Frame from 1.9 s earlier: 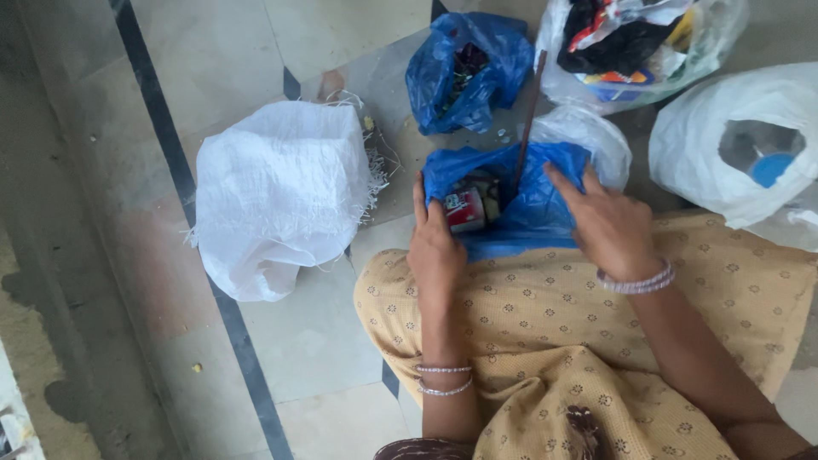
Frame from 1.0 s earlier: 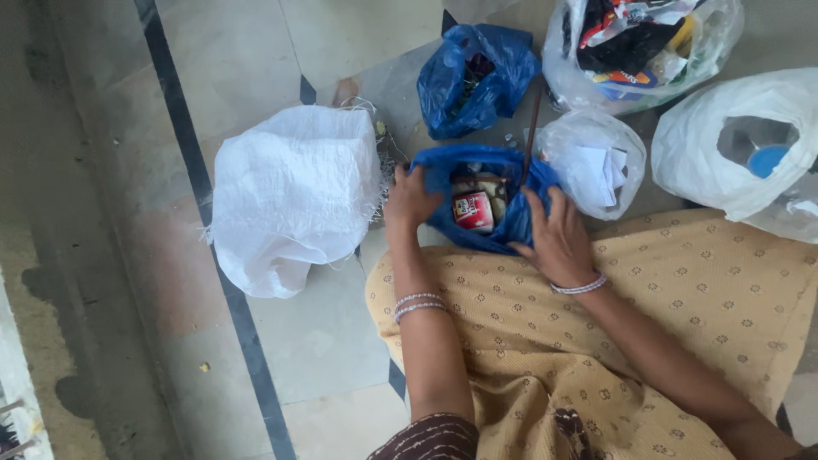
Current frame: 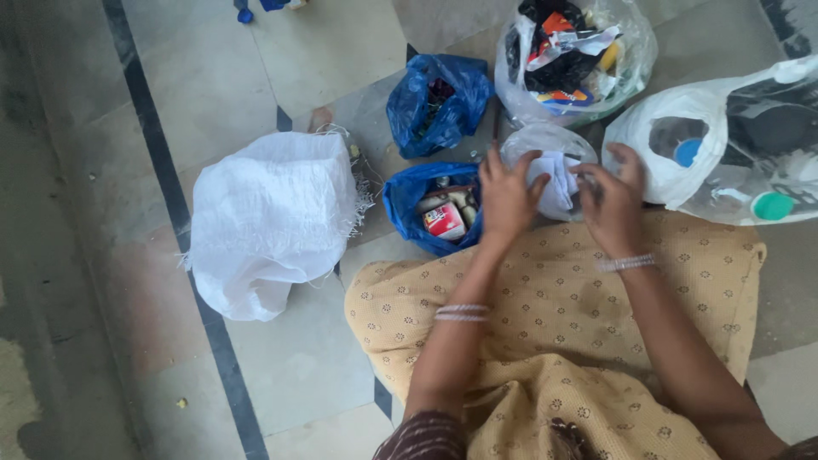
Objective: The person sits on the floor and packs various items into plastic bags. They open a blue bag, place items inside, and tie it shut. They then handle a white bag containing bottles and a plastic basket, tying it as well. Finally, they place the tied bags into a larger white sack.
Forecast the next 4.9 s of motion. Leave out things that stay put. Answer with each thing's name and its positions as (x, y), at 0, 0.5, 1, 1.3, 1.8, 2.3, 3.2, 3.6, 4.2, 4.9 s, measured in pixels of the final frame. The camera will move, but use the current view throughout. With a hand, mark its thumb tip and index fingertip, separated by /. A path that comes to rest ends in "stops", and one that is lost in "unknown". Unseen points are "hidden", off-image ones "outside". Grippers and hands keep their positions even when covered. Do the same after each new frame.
small clear plastic bag of white paper: (552, 172) (561, 173) (545, 183) (564, 151) stops
blue plastic bag of vegetable scraps: (438, 103) (438, 103) (438, 103) (431, 90) (429, 94) (430, 88) (432, 102) (431, 99) stops
clear plastic bag of colorful wrappers: (574, 56) (574, 56) (574, 56) (574, 56) (574, 56) (574, 56) (574, 56) (574, 56) (567, 18) (557, 44)
left hand: (545, 179)/(537, 150) (523, 198)/(529, 144) (450, 136)/(452, 113) (425, 122)/(408, 99) (398, 139)/(373, 94) (396, 138)/(370, 84) (384, 146)/(362, 92) (388, 129)/(357, 75) (544, 74)/(534, 25) (476, 83)/(470, 18)
right hand: (582, 182)/(576, 170) (601, 188)/(603, 147) (520, 160)/(520, 147) (447, 114)/(454, 96) (479, 113)/(469, 46) (478, 113)/(475, 32) (469, 131)/(472, 44) (456, 113)/(455, 68) (599, 41)/(627, 1) outside

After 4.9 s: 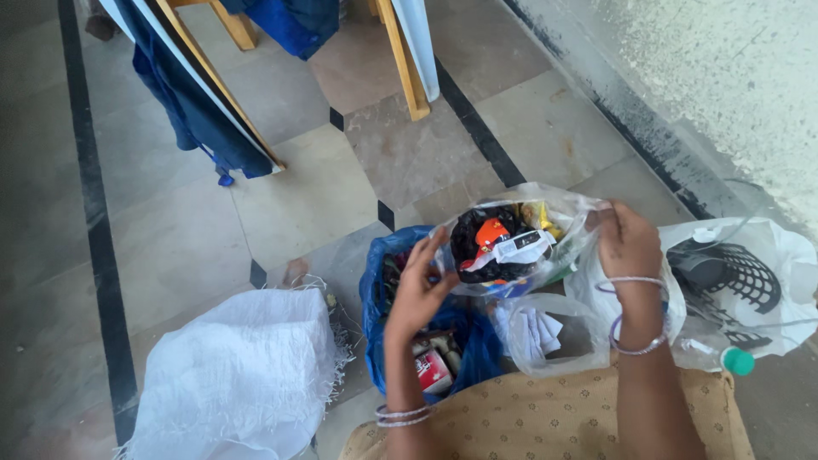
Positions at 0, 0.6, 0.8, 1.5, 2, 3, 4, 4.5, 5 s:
small clear plastic bag of white paper: (547, 332) (547, 332) (547, 332) (547, 332) (547, 332) (547, 332) (531, 326) (532, 346) (531, 351)
clear plastic bag of colorful wrappers: (518, 241) (516, 241) (517, 240) (514, 218) stops
white plastic bag with bottles and basket: (718, 290) (718, 290) (718, 290) (699, 272) (668, 275) (677, 292) (690, 295) stops
left hand: (451, 278)/(443, 226) (449, 294)/(466, 247) (452, 284)/(465, 244) (600, 301)/(598, 277) (628, 294)/(613, 274) (628, 310)/(609, 298) (503, 329)/(482, 308) (500, 330)/(484, 309) (488, 353)/(493, 333)
right hand: (605, 208)/(595, 214) (598, 218)/(598, 215) (599, 218)/(598, 212) outside/(813, 256) (746, 299)/(762, 285) (808, 322)/outside (581, 341)/(584, 310) (566, 344)/(567, 314) (578, 348)/(567, 322)

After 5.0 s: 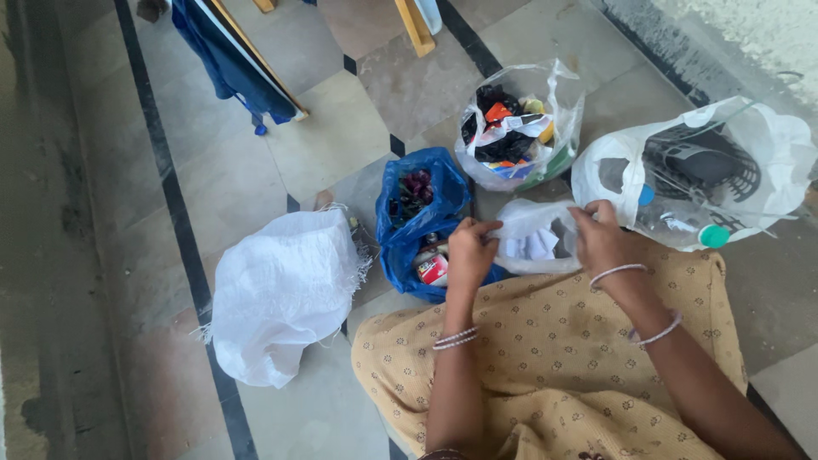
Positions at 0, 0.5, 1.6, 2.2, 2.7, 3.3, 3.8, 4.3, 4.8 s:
small clear plastic bag of white paper: (536, 238) (528, 217) (530, 223) (525, 238) (526, 230) (511, 232) (526, 229) (532, 234) (533, 229)
left hand: (494, 239)/(497, 221) (494, 233)/(486, 200) (537, 255)/(493, 187) (495, 215)/(493, 207) (487, 204)/(495, 195) (460, 199)/(479, 180) (487, 204)/(494, 183) (499, 215)/(507, 199) (532, 242)/(518, 201)
right hand: (581, 232)/(570, 209) (573, 235)/(578, 188) (528, 222)/(532, 176) (538, 232)/(547, 170) (554, 228)/(555, 185) (524, 260)/(538, 205) (550, 218)/(572, 188) (543, 227)/(534, 199) (579, 185)/(574, 177)

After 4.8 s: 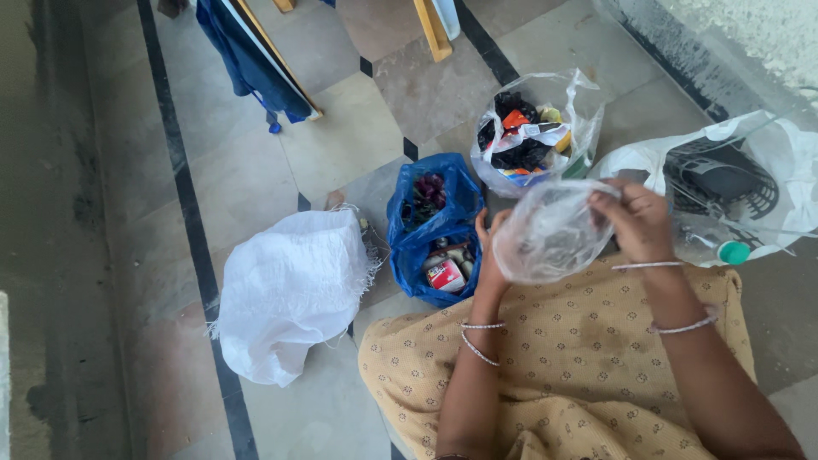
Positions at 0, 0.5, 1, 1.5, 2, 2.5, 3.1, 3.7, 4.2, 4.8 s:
small clear plastic bag of white paper: (547, 239) (550, 271) (557, 249) (520, 227) (548, 230) (552, 226) (543, 227) (545, 230) (562, 255) (543, 248)
left hand: (543, 252)/(531, 210) (536, 250)/(544, 246) (533, 248)/(517, 195) (473, 243)/(479, 185) (487, 210)/(498, 206) (539, 257)/(540, 216) (503, 239)/(494, 219) (525, 215)/(537, 208) (538, 225)/(549, 233) (530, 227)/(514, 226)
right hand: (593, 198)/(589, 189) (603, 165)/(605, 160) (608, 174)/(608, 169) (592, 181)/(597, 172) (624, 179)/(619, 168) (560, 253)/(543, 197) (588, 239)/(573, 208) (560, 258)/(547, 248) (547, 209)/(538, 197) (545, 236)/(539, 207)

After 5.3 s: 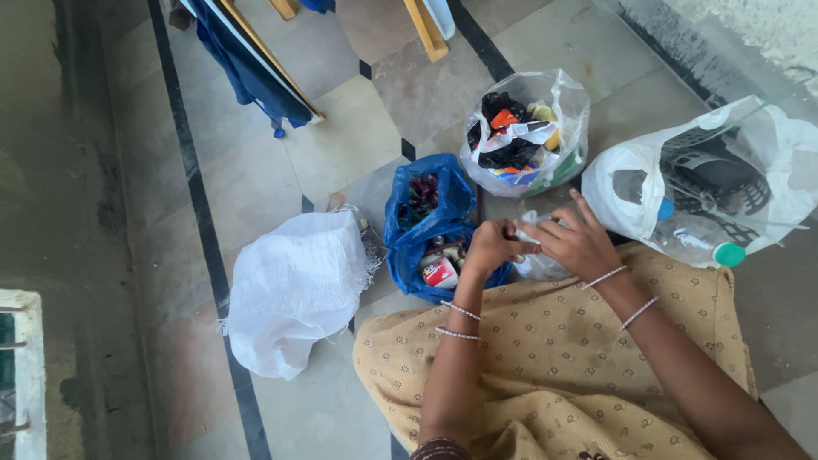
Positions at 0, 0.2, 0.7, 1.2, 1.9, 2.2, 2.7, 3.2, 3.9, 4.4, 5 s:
blue plastic bag with red packet and stick: (437, 264) (437, 264) (437, 264) (437, 264) (437, 264) (447, 268) (450, 267) (455, 267) (457, 264) (451, 270) (462, 273)
small clear plastic bag of white paper: (539, 253) (535, 257) (534, 243) (534, 243) (514, 245) stops
left hand: (535, 246)/(515, 239) (535, 241)/(522, 229) (535, 235)/(536, 230) (533, 235)/(535, 224) (491, 250)/(495, 240) (407, 257)/(399, 250) (399, 246)/(391, 250) (395, 240)/(408, 230) (427, 239)/(415, 208) (433, 238)/(429, 205) (452, 231)/(445, 252)
right hand: (542, 244)/(525, 220) (541, 242)/(535, 224) (545, 225)/(556, 210) (549, 215)/(546, 213) (570, 191)/(580, 182) (482, 253)/(482, 239) (499, 239)/(502, 225) (481, 230)/(483, 227) (495, 257)/(522, 214) (477, 231)/(463, 216) (484, 244)/(476, 211)

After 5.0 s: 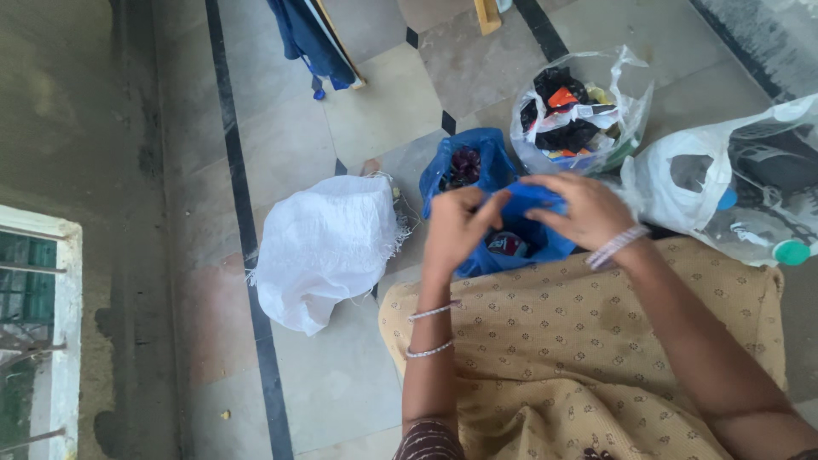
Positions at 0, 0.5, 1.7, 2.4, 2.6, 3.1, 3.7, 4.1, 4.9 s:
blue plastic bag with red packet and stick: (511, 235) (515, 231) (546, 234) (533, 236) (526, 237) (518, 238) stops
left hand: (502, 195)/(490, 216) (497, 272)/(469, 237) (540, 220)/(524, 222) (528, 223)/(530, 226) (519, 216)/(527, 220) (518, 214)/(526, 217) (491, 232)/(491, 228) (516, 231)/(507, 233) (514, 217)/(521, 219)
right hand: (531, 214)/(526, 180) (569, 202)/(567, 192) (528, 178)/(522, 138) (547, 174)/(541, 166) (535, 225)/(541, 209) (566, 206)/(569, 206) (597, 199)/(602, 200) (558, 232)/(560, 225) (553, 239)/(559, 232)

